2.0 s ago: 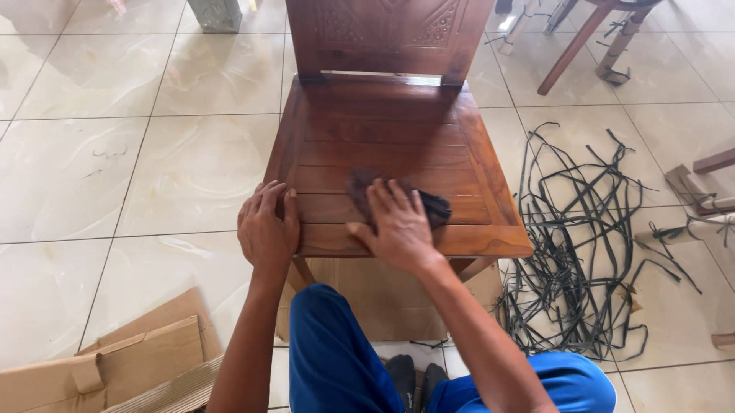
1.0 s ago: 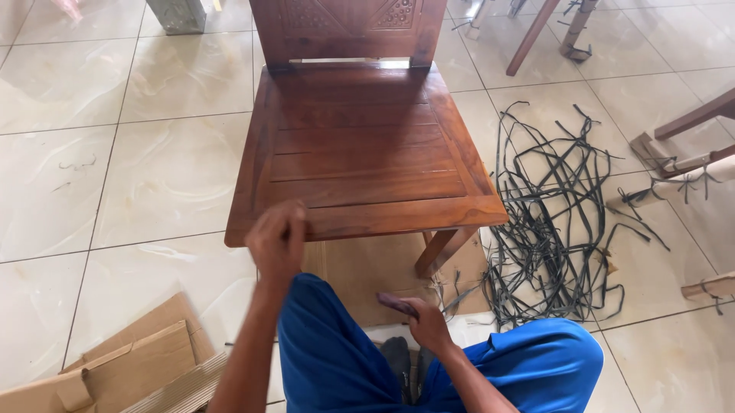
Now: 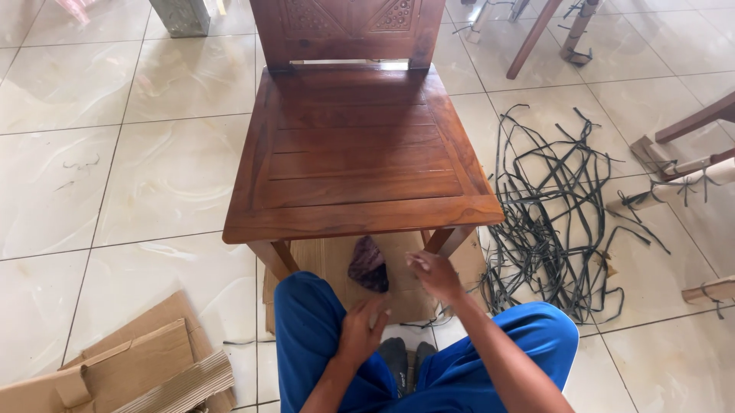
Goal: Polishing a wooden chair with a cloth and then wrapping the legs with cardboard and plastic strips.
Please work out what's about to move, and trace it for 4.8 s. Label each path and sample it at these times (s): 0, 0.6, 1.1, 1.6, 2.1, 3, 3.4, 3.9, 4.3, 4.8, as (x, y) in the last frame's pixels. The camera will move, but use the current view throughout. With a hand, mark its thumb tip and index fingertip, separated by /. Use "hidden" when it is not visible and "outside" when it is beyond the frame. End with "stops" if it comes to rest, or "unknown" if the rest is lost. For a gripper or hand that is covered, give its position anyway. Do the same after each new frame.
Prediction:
wooden chair: (354, 138) (356, 138) (352, 137) (355, 131) (353, 130) (339, 117) (332, 112) (326, 111) (330, 112) (332, 111)
flat cardboard mat: (373, 279) (373, 279) (373, 279) (373, 279) (373, 279) (365, 237) (357, 237) (354, 240) (364, 243) (360, 238)
left hand: (386, 314)/(388, 300) (298, 234)/(234, 234) (304, 229)/(252, 216) (299, 218)/(253, 201) (361, 228)/(310, 223) (333, 204)/(279, 192) (311, 190)/(264, 178) (360, 203)/(314, 194) (357, 194)/(319, 189) (345, 197)/(314, 187)
right hand: (408, 262)/(409, 255) (487, 206)/(504, 193) (490, 200)/(485, 197) (488, 195)/(484, 194) (485, 194)/(480, 191) (445, 196)/(448, 184) (427, 197)/(432, 183) (421, 196)/(415, 190) (419, 198)/(410, 198) (408, 207)/(402, 211)

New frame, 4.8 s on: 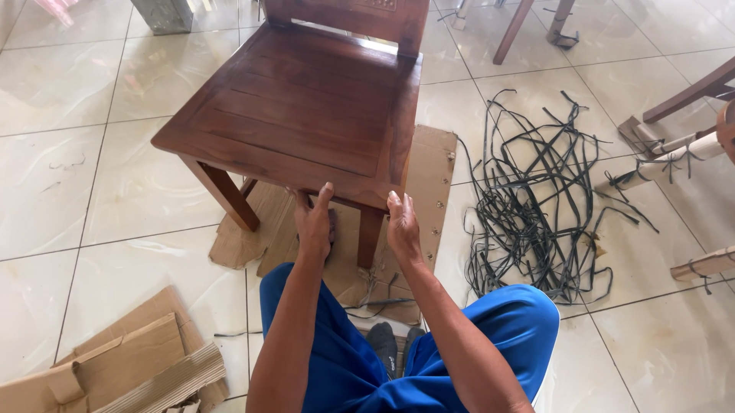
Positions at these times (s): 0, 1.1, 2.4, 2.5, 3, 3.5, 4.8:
wooden chair: (315, 101) (309, 95) (309, 97) (310, 96) (310, 101) (308, 99) (311, 86)
flat cardboard mat: (345, 227) (339, 221) (338, 224) (337, 222) (338, 223) (337, 216) (346, 208)
left hand: (329, 187)/(300, 179) (331, 181)/(296, 173) (331, 185)/(300, 174) (332, 185)/(300, 174) (337, 191)/(304, 178) (334, 191)/(302, 182) (324, 165)/(303, 158)
right hand: (395, 196)/(390, 201) (364, 196)/(366, 193) (375, 165)/(364, 168) (373, 166)/(363, 167) (379, 175)/(366, 178) (383, 177)/(369, 178) (370, 157)/(363, 157)

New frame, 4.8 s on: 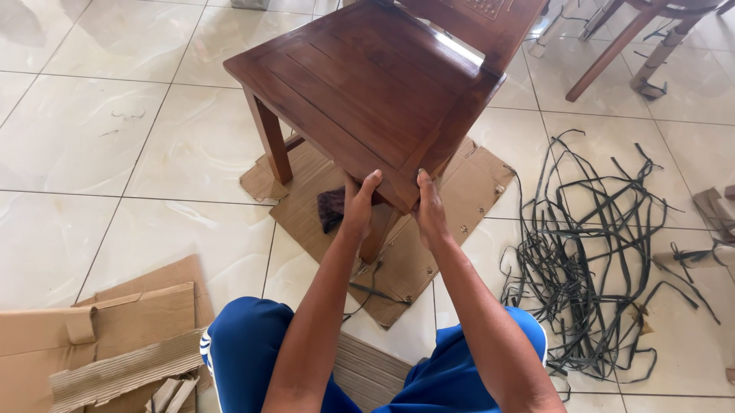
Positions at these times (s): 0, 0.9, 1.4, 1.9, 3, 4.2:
wooden chair: (374, 87) (387, 100) stops
corrugated cardboard strip: (129, 369) (129, 369) (129, 369) (129, 369) outside (372, 235)
left hand: (376, 173)/(355, 160) (375, 194)/(351, 173) (331, 266)/(325, 262) (271, 299)/(262, 299) (231, 312)/(225, 300) (376, 235)/(375, 228)
right hand: (425, 174)/(415, 171) (429, 209)/(414, 199) (382, 236)/(388, 223) (331, 278)/(332, 283) (304, 316)/(309, 308) (395, 254)/(399, 240)

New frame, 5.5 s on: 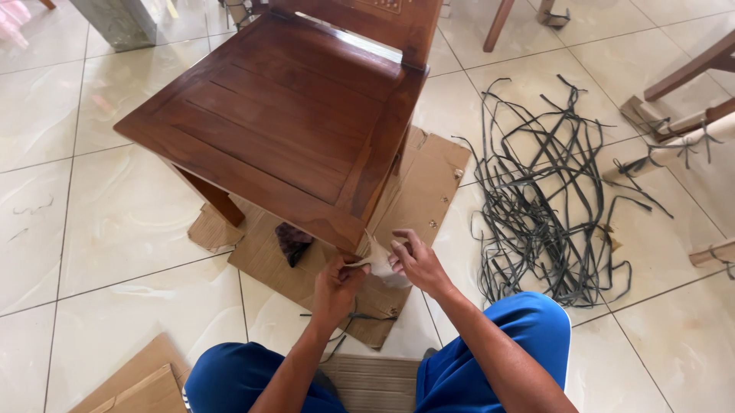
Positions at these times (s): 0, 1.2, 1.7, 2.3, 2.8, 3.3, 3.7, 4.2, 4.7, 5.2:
corrugated cardboard strip: (379, 262) (439, 231) (371, 254) (348, 255) stops
left hand: (367, 271)/(362, 264) (342, 286)/(334, 270) (364, 271)/(355, 262) (332, 258)/(327, 246) (347, 275)/(324, 260) (385, 291)/(378, 291) (407, 295)/(398, 298) (418, 296)/(414, 293) (447, 330)/(441, 327) (445, 339)/(442, 326)
right hand: (396, 244)/(392, 234) (429, 223)/(435, 215) (354, 274)/(359, 251) (350, 265)/(369, 234) (346, 271)/(375, 229) (359, 274)/(384, 232) (387, 270)/(405, 239) (405, 268)/(413, 251) (450, 299)/(455, 289) (470, 321)/(483, 308)

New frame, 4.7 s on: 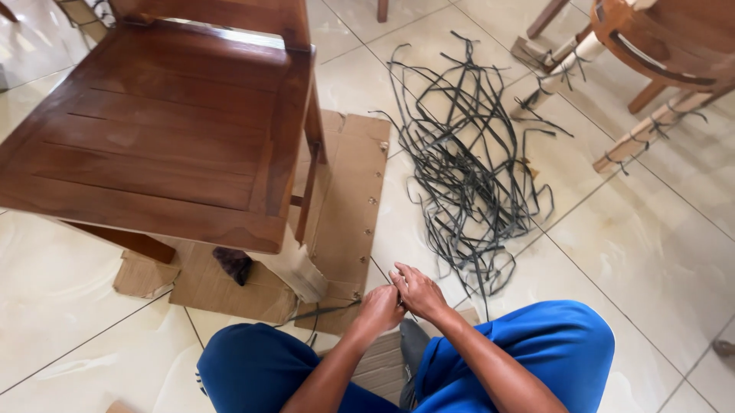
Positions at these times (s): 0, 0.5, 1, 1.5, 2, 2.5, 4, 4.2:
black plastic strip: hidden hidden hidden hidden hidden (452, 257) (376, 261) (368, 241)
left hand: (400, 302)/(395, 301) (402, 311)/(397, 300) (396, 311)/(392, 299) (395, 311)/(391, 299) (393, 311)/(389, 300) (391, 310)/(386, 299) (377, 265)/(376, 272) (372, 258)/(372, 261)
right hand: (394, 273)/(397, 262) (420, 287)/(429, 271) (434, 292)/(445, 278) (436, 296)/(445, 290) (437, 290)/(450, 283) (438, 272)/(442, 263) (380, 281)/(378, 282) (377, 292)/(378, 292)

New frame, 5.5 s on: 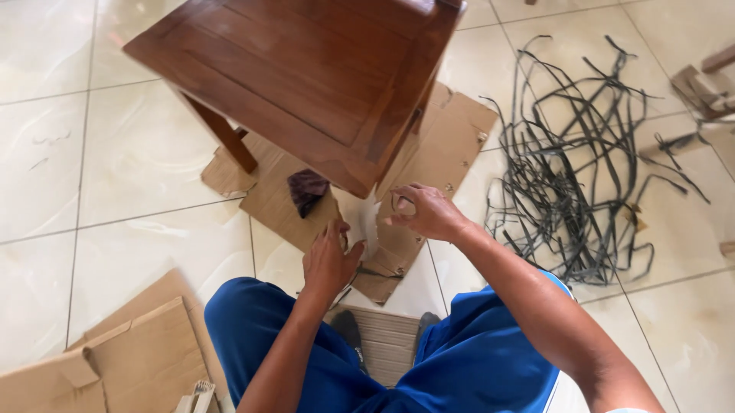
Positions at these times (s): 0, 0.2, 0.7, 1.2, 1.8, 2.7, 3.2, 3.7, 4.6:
left hand: (363, 246)/(348, 231) (350, 238)/(326, 199) (356, 222)/(328, 190) (354, 221)/(337, 191) (361, 226)/(331, 190) (346, 222)/(323, 181) (326, 204)/(328, 174) (325, 205)/(335, 182) (330, 216)/(330, 217)
right hand: (388, 222)/(394, 196) (361, 224)/(372, 188) (350, 215)/(358, 184) (346, 221)/(358, 186) (335, 214)/(348, 194) (341, 224)/(351, 180) (341, 224)/(353, 180) (342, 224)/(353, 182) (341, 220)/(350, 192)

